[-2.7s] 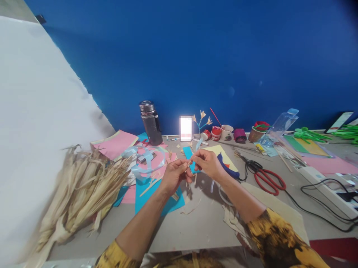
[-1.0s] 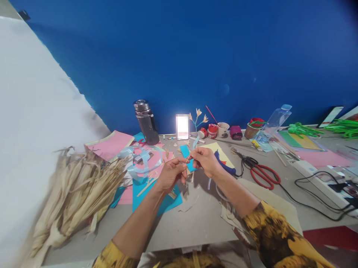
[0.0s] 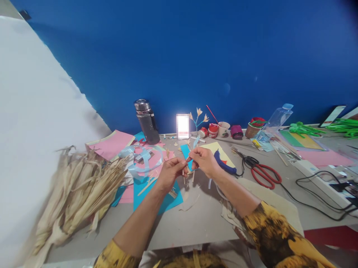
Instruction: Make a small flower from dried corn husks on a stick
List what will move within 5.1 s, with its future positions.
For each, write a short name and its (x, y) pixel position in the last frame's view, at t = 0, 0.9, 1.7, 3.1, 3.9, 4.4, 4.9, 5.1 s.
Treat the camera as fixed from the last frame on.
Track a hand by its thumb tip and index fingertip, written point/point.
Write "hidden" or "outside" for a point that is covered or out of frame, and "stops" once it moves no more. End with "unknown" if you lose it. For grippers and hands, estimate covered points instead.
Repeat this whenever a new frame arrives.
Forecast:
left hand: (188, 161)/(186, 167) (187, 161)/(187, 162) (186, 163)/(184, 159) (188, 162)/(189, 169) (189, 162)/(188, 172) (182, 162)/(182, 163) (185, 167)/(186, 170) (183, 165)/(184, 170)
right hand: (187, 153)/(190, 159) (187, 153)/(189, 159) (187, 161)/(182, 162) (186, 161)/(185, 160) (186, 161)/(187, 161) (188, 157)/(190, 160) (182, 161)/(184, 164) (181, 162)/(183, 165)

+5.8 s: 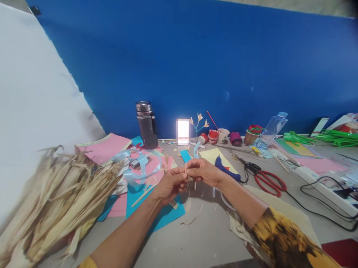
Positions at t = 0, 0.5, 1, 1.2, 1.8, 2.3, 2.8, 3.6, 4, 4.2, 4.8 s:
blue paper strip: (186, 158) (186, 158) (186, 158) (190, 160) (186, 154) (196, 178) stops
thin flower stem stick: (185, 171) (203, 149) (205, 148) (206, 149) (205, 148) (200, 153) (201, 153) (190, 164) (191, 160) (186, 164) (184, 168)
small corn husk petal piece: hidden (192, 178) (192, 178) (192, 178) (192, 178) (192, 178) (192, 172) (192, 167) (182, 161) (182, 161) (180, 164)
left hand: (190, 176)/(186, 178) (164, 161)/(160, 165) (188, 175)/(190, 171) (195, 177)/(194, 174) (180, 159)/(183, 162) (181, 180)/(182, 182) (186, 170)/(185, 173) (184, 170)/(182, 167) (182, 168)/(179, 167) (183, 168)/(180, 167) (187, 171)/(184, 168)
right hand: (186, 173)/(186, 172) (205, 146)/(207, 148) (208, 144)/(210, 147) (207, 145)/(209, 148) (206, 147)/(208, 149) (201, 154)/(203, 156) (200, 155)/(201, 157) (189, 163)/(191, 164) (191, 159)/(193, 162) (185, 163)/(187, 165) (184, 166)/(185, 169)

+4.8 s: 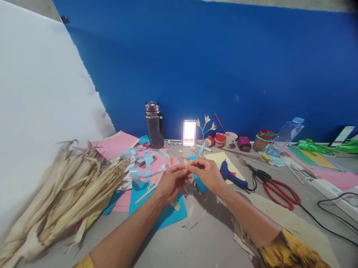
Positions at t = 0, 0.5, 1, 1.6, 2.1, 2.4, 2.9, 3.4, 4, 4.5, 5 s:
left hand: (191, 172)/(189, 169) (188, 167)/(186, 168) (190, 169)/(188, 172) (190, 168)/(188, 170) (190, 168)/(188, 171) (189, 168)/(187, 172) (186, 168)/(185, 173) (187, 172)/(183, 175) (189, 174)/(183, 178) (187, 169)/(184, 175) (188, 171)/(185, 177)

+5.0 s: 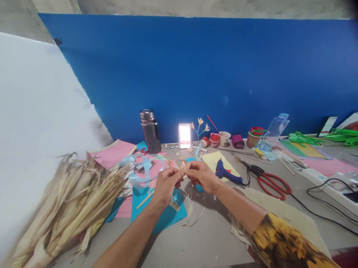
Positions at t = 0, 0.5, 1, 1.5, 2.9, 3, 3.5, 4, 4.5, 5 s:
left hand: (184, 173)/(182, 178) (187, 173)/(184, 171) (185, 173)/(185, 173) (183, 173)/(182, 175) (181, 171)/(182, 177) (180, 171)/(182, 176) (181, 171)/(181, 178) (181, 172)/(182, 178) (183, 173)/(184, 177) (182, 170)/(183, 175)

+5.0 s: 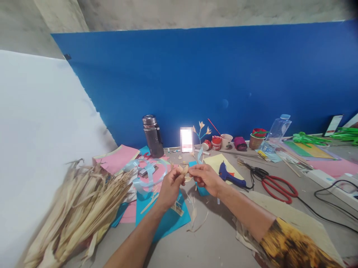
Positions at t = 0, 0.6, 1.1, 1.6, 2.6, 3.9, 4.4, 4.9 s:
blue hot glue gun: (229, 176) (229, 176) (229, 176) (229, 176) (229, 176) (229, 172) (231, 162) (223, 176)
thin flower stem stick: (185, 174) (185, 176) (183, 177) (185, 176) (186, 171) (190, 167) stops
small corn husk petal piece: (185, 170) (184, 172) (183, 173) (185, 172) (192, 163) stops
left hand: (184, 174)/(185, 179) (186, 175)/(185, 181) (184, 175)/(181, 183) (186, 175)/(184, 182) (187, 178)/(185, 181) (194, 164)/(190, 165) (197, 163)/(195, 164) (197, 163)/(193, 167)
right hand: (189, 173)/(190, 174) (187, 177)/(188, 179) (186, 179)/(186, 181) (187, 177)/(188, 179) (194, 166)/(196, 170) (234, 179)/(232, 173) (238, 171)/(231, 164) (223, 187)/(225, 185)

